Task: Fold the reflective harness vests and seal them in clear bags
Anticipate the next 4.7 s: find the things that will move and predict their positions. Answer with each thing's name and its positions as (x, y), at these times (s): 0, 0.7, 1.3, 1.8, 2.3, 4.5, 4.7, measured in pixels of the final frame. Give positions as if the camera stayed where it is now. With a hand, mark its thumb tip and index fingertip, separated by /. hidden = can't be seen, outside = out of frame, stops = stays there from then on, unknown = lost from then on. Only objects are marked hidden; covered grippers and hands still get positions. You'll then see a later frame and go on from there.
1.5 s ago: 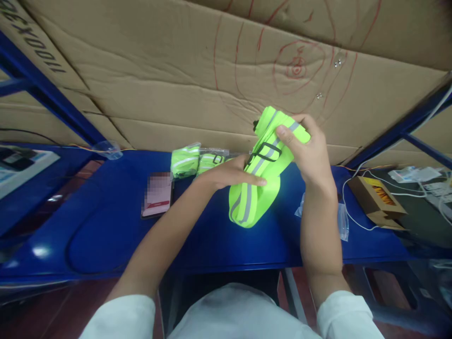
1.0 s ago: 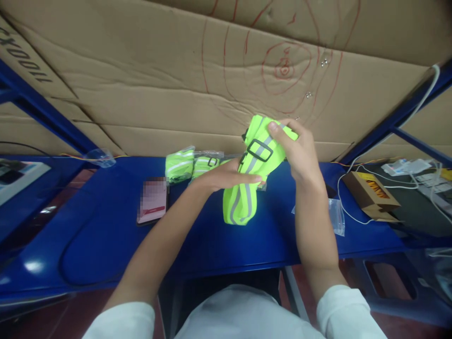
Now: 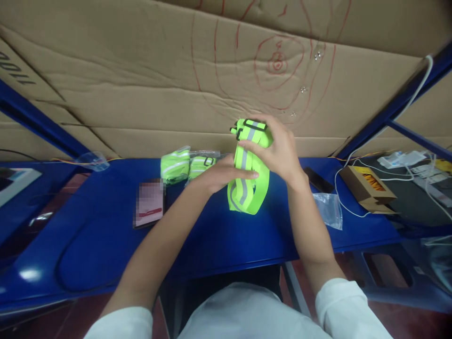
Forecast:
neon reflective harness vest: (249, 165) (250, 145) (243, 159) (246, 162) (246, 153) (248, 146) (241, 142)
left hand: (261, 177)/(260, 163) (259, 172)/(257, 149) (254, 175)/(252, 161) (259, 187)/(257, 180) (253, 178)/(246, 157) (261, 150)/(254, 133) (255, 147)/(248, 137)
right hand: (237, 144)/(246, 120) (237, 148)/(242, 112) (246, 123)/(251, 129) (256, 122)/(254, 140) (247, 127)/(242, 141) (266, 120)/(248, 107) (261, 115)/(239, 108)

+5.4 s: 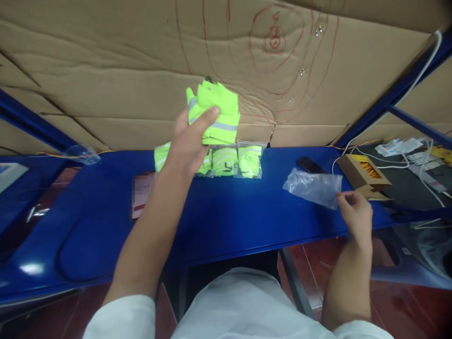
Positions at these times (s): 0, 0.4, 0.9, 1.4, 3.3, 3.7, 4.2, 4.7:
neon reflective harness vest: (215, 113) (233, 126) (227, 131) (228, 140) (223, 126) (233, 118) (245, 121) (230, 135)
clear zip bag: (313, 187) (250, 125) hidden hidden (222, 100) (233, 88) (242, 117) (226, 129)
left hand: (217, 106)/(212, 105) (239, 121)/(237, 120) (232, 126)/(234, 125) (236, 138)/(222, 127) unknown
right hand: (337, 192)/(338, 197) (254, 127)/(250, 135) (236, 127)/(229, 120) (243, 125)/(238, 122) (206, 142)/(214, 116) (215, 130)/(225, 118) (243, 109)/(250, 120) (239, 106)/(240, 118)

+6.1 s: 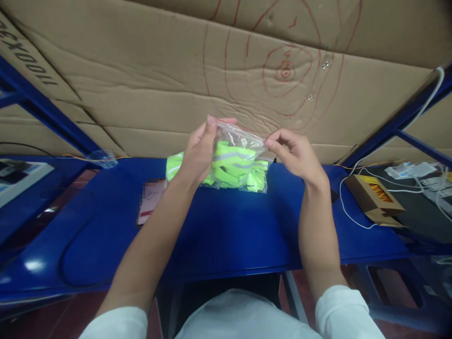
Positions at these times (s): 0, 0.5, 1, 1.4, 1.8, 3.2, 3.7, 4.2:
neon reflective harness vest: (233, 162) (236, 165) (234, 162) (230, 168) (233, 168) (227, 165) (232, 168) (238, 171)
clear zip bag: (236, 153) (237, 155) (235, 153) (232, 158) (234, 160) (229, 156) (233, 159) (239, 164)
left hand: (210, 112)/(232, 125) (216, 119)/(229, 135) (212, 117)/(227, 133) (220, 121)/(234, 136) (235, 127)/(245, 136) (209, 119)/(219, 139) (222, 125)/(233, 141) (235, 131)/(246, 146)
right hand: (264, 142)/(267, 148) (265, 148)/(269, 150) (264, 148)/(265, 147) (258, 154)/(247, 151) (254, 157)/(244, 148) (251, 155)/(258, 154) (251, 152)/(255, 152) (248, 150)/(252, 153)

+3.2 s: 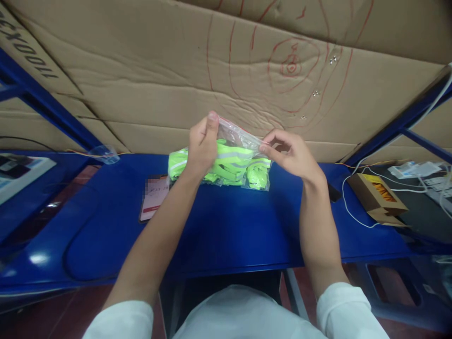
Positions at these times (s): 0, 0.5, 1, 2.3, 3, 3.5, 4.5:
neon reflective harness vest: (231, 162) (235, 165) (242, 168) (246, 172) (288, 171) (286, 169) (281, 164)
clear zip bag: (233, 153) (237, 156) (242, 161) (246, 164) (288, 168) (286, 167) (280, 162)
bagged neon vest: (178, 164) (178, 164) (178, 164) (178, 164) (178, 164) (180, 156) (240, 186)
left hand: (213, 114)/(223, 135) (227, 120)/(237, 138) (240, 127)/(250, 142) (239, 133)/(246, 138) (224, 202)/(233, 195) (194, 170)/(188, 155) (230, 203)/(237, 201)
right hand: (256, 152)/(262, 151) (255, 149)/(259, 148) (253, 147)/(257, 149) (263, 154)/(263, 157) (302, 157)/(296, 157) (279, 146)/(278, 141) (257, 185)/(259, 187)

